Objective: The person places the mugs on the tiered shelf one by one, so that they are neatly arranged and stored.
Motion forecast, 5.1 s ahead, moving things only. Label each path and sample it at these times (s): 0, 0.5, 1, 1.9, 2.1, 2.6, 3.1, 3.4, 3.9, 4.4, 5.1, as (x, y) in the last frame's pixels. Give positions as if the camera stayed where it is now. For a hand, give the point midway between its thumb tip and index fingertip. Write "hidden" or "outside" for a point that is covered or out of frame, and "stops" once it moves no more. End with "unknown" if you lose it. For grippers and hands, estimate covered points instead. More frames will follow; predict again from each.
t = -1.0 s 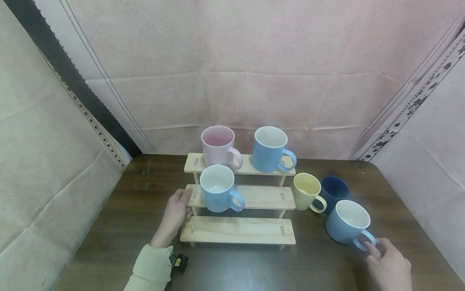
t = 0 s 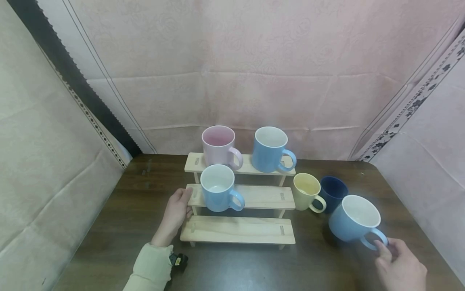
light blue mug: (355, 218) (353, 217) (350, 213) (326, 203) (318, 202) (298, 196) (283, 193) (279, 191) (275, 189) stops
right hand: (381, 241) (381, 238) (377, 235) (353, 223) (345, 220) (323, 212) (305, 206) (302, 204) (297, 202) (294, 202) (292, 203)

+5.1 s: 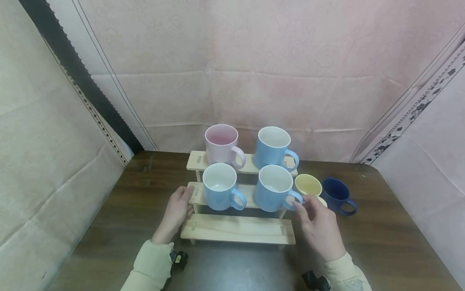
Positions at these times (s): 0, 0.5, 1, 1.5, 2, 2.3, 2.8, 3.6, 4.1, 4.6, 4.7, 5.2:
right hand: (294, 204) (299, 210) (323, 213) (343, 208) (342, 207) (336, 207) (320, 206) (320, 207) (319, 212) stops

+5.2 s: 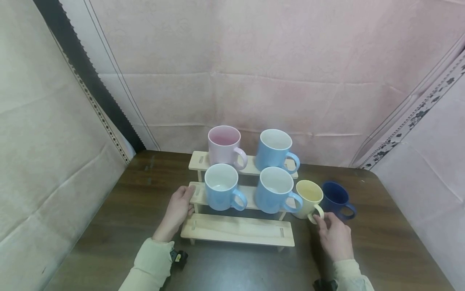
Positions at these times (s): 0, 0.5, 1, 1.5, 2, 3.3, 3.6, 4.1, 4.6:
yellow mug: (308, 199) (310, 204) (321, 215) (332, 226) (320, 230) (237, 232) (230, 231) (220, 230) (217, 229)
right hand: (316, 216) (320, 222) (338, 234) (353, 250) (341, 255) (259, 248) (250, 248) (240, 244) (237, 243)

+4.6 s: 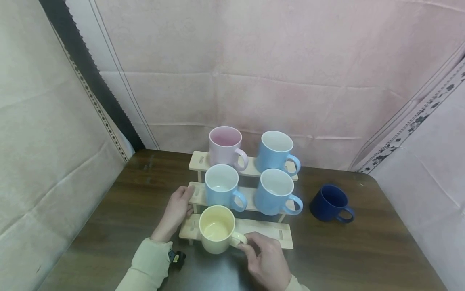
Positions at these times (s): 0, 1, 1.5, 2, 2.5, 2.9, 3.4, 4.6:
dark blue mug: (329, 203) (329, 203) (329, 203) (329, 203) (329, 203) (330, 203) (331, 205) (331, 218)
right hand: (236, 244) (249, 244) (314, 221) (346, 208) (350, 212) (351, 214) (349, 218) (353, 232)

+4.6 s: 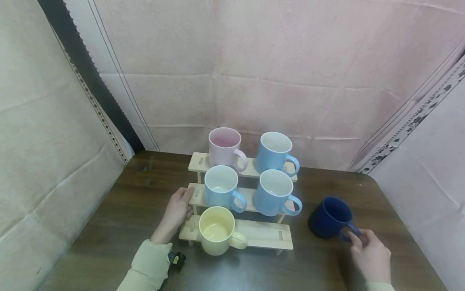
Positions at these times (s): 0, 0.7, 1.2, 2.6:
dark blue mug: (330, 217) (333, 221) (324, 234) hidden
right hand: (353, 232) (355, 237) (349, 246) unknown

